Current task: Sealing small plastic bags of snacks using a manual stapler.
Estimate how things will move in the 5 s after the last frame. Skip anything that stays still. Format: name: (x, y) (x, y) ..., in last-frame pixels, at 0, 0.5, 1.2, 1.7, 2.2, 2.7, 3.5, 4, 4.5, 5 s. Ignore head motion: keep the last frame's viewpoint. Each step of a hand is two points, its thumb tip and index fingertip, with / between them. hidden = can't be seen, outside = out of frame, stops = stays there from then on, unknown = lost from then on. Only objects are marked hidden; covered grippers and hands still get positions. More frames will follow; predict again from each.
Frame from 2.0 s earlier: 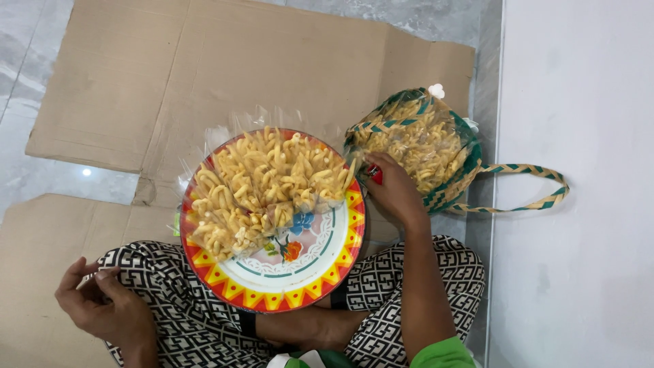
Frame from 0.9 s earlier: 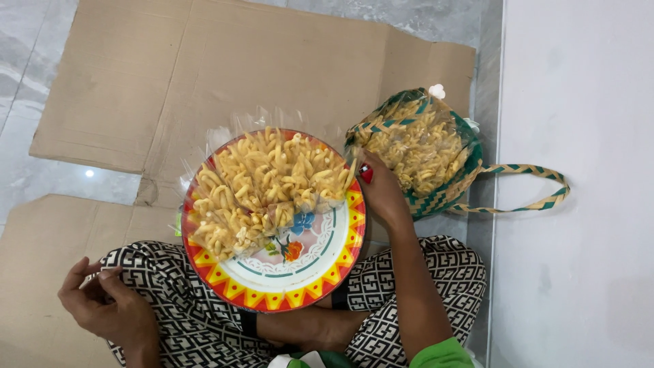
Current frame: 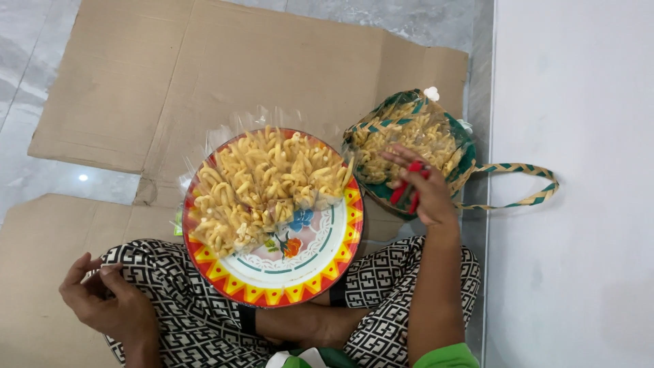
red stapler: (410, 185) (434, 235) (439, 238) (437, 237) (424, 253) (377, 306) (393, 298) (399, 297) (401, 294) (400, 291)
small clear bag of yellow snacks: hidden hidden (233, 264) (233, 259) (260, 307) (315, 311) (338, 298) (343, 305) (347, 312) (348, 308)
left hand: (107, 271)/(87, 258) (113, 278)/(110, 263) (212, 260)/(210, 244) (241, 252)/(233, 253) (264, 318)/(258, 315) (329, 338)/(328, 332) (316, 286)/(323, 287) (323, 286)/(321, 281) (330, 296)/(339, 298) (350, 312)/(354, 287)
right hand: (400, 174)/(395, 145) (454, 213)/(436, 190) (460, 218)/(450, 199) (457, 217)/(449, 199) (440, 226)/(436, 215) (337, 303)/(338, 292) (359, 281)/(359, 281) (364, 281)/(372, 282) (366, 280)/(376, 282) (369, 277)/(377, 279)

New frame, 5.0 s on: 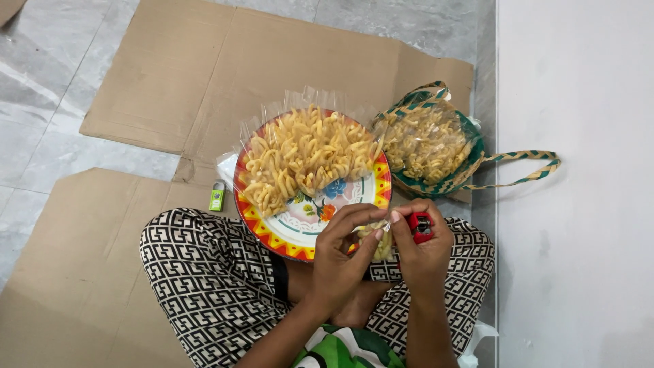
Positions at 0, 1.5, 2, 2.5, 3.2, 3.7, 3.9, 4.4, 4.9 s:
red stapler: (420, 227) (420, 222) (429, 219) (469, 210) (469, 225) (457, 228) (458, 228) (457, 228) (435, 237)
small clear bag of yellow snacks: (376, 240) (371, 238) (371, 240) (376, 246) (402, 248) (404, 247) (405, 247) (405, 248) (380, 258)
left hand: (381, 237)/(384, 215) (377, 239)/(381, 217) (378, 242)/(382, 219) (388, 252)/(394, 230) (394, 265)/(406, 247) (398, 268)/(408, 252) (399, 269)/(409, 251) (398, 268)/(406, 255) (400, 270)/(393, 219)
right hand: (393, 217)/(400, 218) (446, 209)/(430, 203) (454, 206)/(429, 202) (530, 208)/(470, 194) (518, 239)/(474, 205) (492, 229)/(459, 211) (490, 224)/(462, 211) (477, 214)/(457, 211) (436, 223)/(429, 222)

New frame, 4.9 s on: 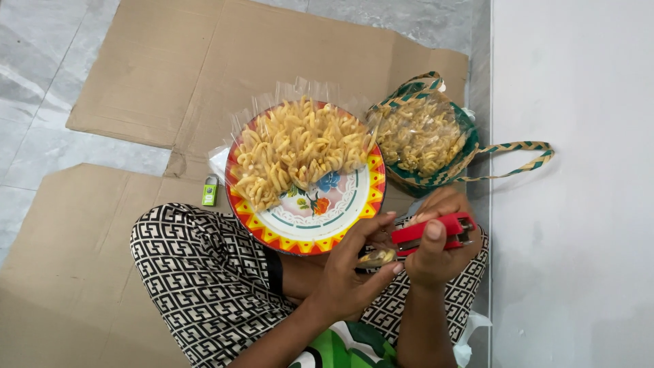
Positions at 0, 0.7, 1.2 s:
red stapler: (432, 234) (421, 245) (417, 239)
left hand: (397, 267)/(390, 216) (393, 269)/(392, 236) (387, 261)/(386, 236)
right hand: (434, 221)/(426, 219) (407, 238)/(409, 235) (405, 223)/(409, 230)

